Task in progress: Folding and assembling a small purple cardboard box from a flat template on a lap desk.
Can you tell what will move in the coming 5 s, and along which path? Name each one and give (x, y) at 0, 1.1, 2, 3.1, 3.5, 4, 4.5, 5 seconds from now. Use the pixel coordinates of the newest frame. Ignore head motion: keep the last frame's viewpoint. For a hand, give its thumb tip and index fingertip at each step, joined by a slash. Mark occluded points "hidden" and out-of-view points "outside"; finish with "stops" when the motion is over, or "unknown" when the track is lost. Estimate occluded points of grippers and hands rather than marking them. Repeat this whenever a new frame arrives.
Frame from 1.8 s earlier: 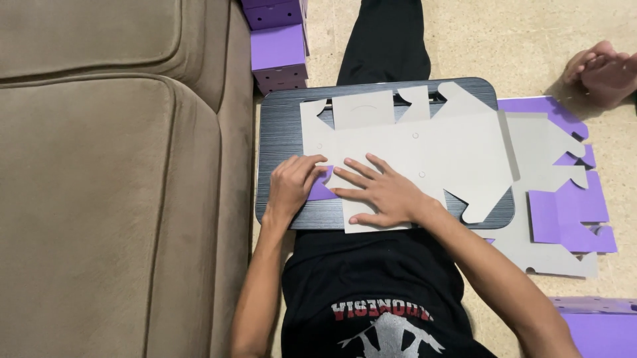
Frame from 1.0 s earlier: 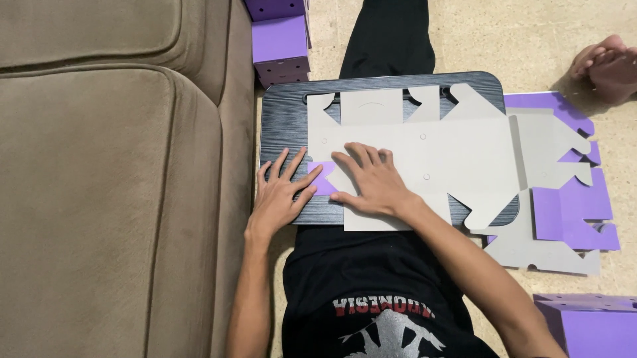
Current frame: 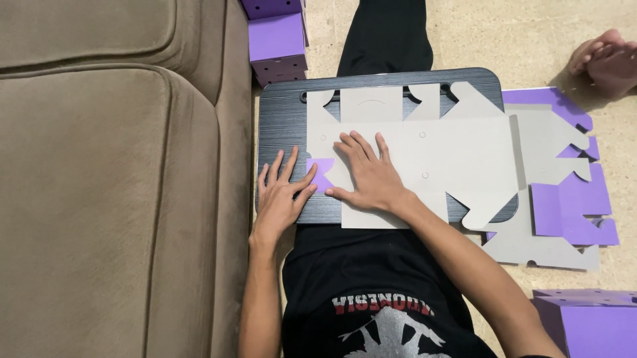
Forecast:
left hand: (317, 187)/(320, 167) (313, 190)/(318, 175) (315, 188)/(319, 169) (329, 112)/(319, 90) (321, 110)/(316, 119) (325, 148)/(307, 117) (322, 148)/(306, 125) (352, 174)/(332, 143)
right hand: (326, 192)/(336, 147) (323, 193)/(335, 140) (325, 193)/(338, 141) (325, 201)/(329, 158) (325, 201)/(325, 161) (332, 183)/(330, 156) (328, 125)/(341, 89) (336, 122)/(348, 88)

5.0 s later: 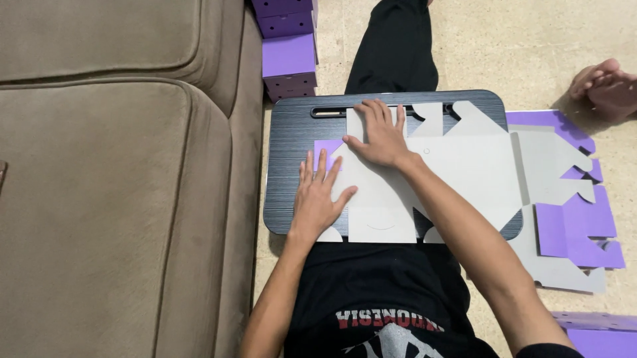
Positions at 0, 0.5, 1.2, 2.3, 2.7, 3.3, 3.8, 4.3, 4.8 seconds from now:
right hand: (344, 138)/(356, 107) (331, 138)/(345, 92) (339, 140)/(348, 90) (337, 142)/(336, 95) (319, 142)/(330, 99) (338, 140)/(342, 98) (318, 141)/(328, 100) (342, 141)/(338, 99) (318, 142)/(326, 103)

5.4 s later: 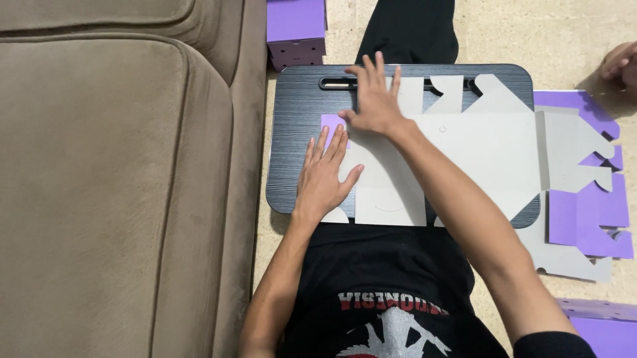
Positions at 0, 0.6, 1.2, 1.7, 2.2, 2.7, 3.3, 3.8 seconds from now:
left hand: (361, 166)/(346, 131) (362, 166)/(345, 135) (360, 175)/(363, 153) (366, 161)/(350, 126) (370, 249)/(375, 189) (364, 199)/(372, 186) (392, 184)/(384, 185) (388, 182)/(380, 185)
right hand: (338, 116)/(347, 71) (323, 114)/(334, 72) (441, 200)/(450, 165) (432, 239)/(435, 197) (448, 219)/(437, 194) (451, 220)/(435, 195) (444, 194)/(464, 190) (453, 189)/(454, 181)

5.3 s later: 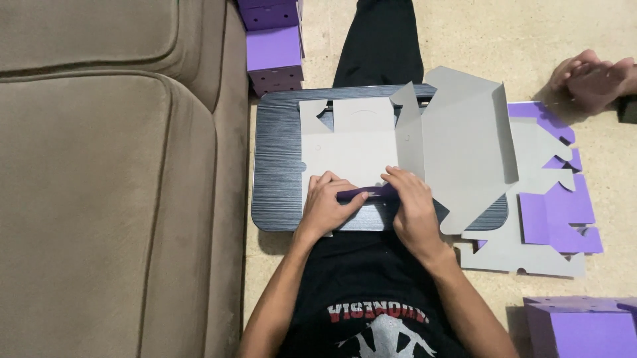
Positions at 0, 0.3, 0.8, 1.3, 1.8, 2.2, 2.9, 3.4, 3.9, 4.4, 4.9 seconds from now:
left hand: (367, 195)/(362, 196) (368, 196)/(363, 196) (368, 196)/(362, 196) (369, 199)/(361, 202) (367, 199)/(364, 199) (363, 221)/(358, 179) (328, 221)/(332, 218) (359, 197)/(363, 188) (368, 198)/(370, 186) (352, 190)/(344, 191) (364, 192)/(367, 182)
right hand: (407, 194)/(381, 175) (403, 193)/(378, 177) (391, 195)/(370, 181) (385, 204)/(366, 191) (403, 200)/(384, 185) (401, 195)/(380, 186) (397, 194)/(378, 190) (392, 195)/(377, 189) stops

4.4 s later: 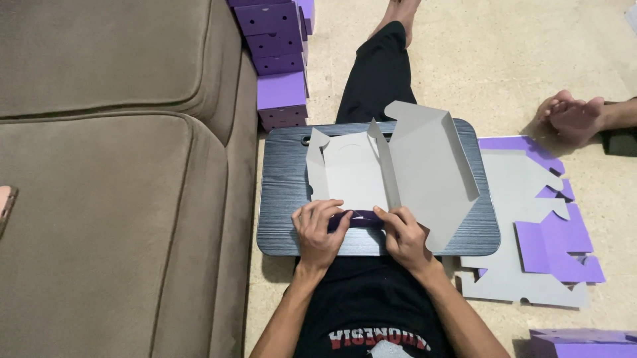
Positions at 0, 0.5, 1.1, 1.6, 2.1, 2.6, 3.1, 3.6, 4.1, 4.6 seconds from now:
purple and grey cardboard box template: (386, 177) (387, 177) (389, 177) (378, 171) (364, 182) (359, 184) (350, 185) (347, 179) (343, 173) (343, 171)
left hand: (350, 212)/(343, 213) (361, 214)/(363, 205) (369, 217)/(371, 209) (380, 236)/(377, 221) (365, 214)/(368, 193) (354, 202)/(375, 196) (341, 254)/(369, 212) (357, 223)/(358, 222) (355, 213)/(359, 209) (362, 209)/(364, 203)
right hand: (388, 217)/(374, 211) (388, 218)/(374, 213) (388, 219)/(374, 215) (392, 214)/(393, 211) (406, 181)/(396, 176) (347, 288)/(365, 272) (388, 264)/(389, 224) (388, 226)/(383, 212) (416, 219)/(400, 226) (398, 213)/(394, 211)

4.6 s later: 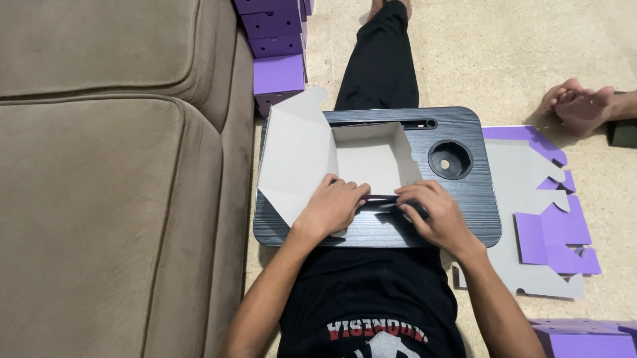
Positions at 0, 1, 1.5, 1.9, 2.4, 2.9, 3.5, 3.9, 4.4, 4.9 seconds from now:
purple and grey cardboard box template: (344, 162) (343, 161) (345, 161) (348, 161) (349, 160) (341, 162) (355, 157) (369, 167) (371, 185) (369, 163)
left hand: (363, 201)/(365, 195) (365, 198)/(370, 193) (370, 221)/(378, 199) (350, 235)/(355, 215) (348, 230)/(363, 214) (351, 201)/(347, 188) (354, 196)/(355, 181) (345, 186)/(338, 174) (330, 182)/(324, 165) (336, 178)/(318, 140)
right hand: (400, 205)/(396, 204) (389, 195)/(381, 188) (387, 196)/(379, 193) (387, 191)/(380, 188) (388, 198)/(384, 192) (389, 195)/(387, 197) (380, 204)/(376, 188) (355, 234)/(352, 206) (418, 183)/(421, 179) (411, 178)/(417, 159)

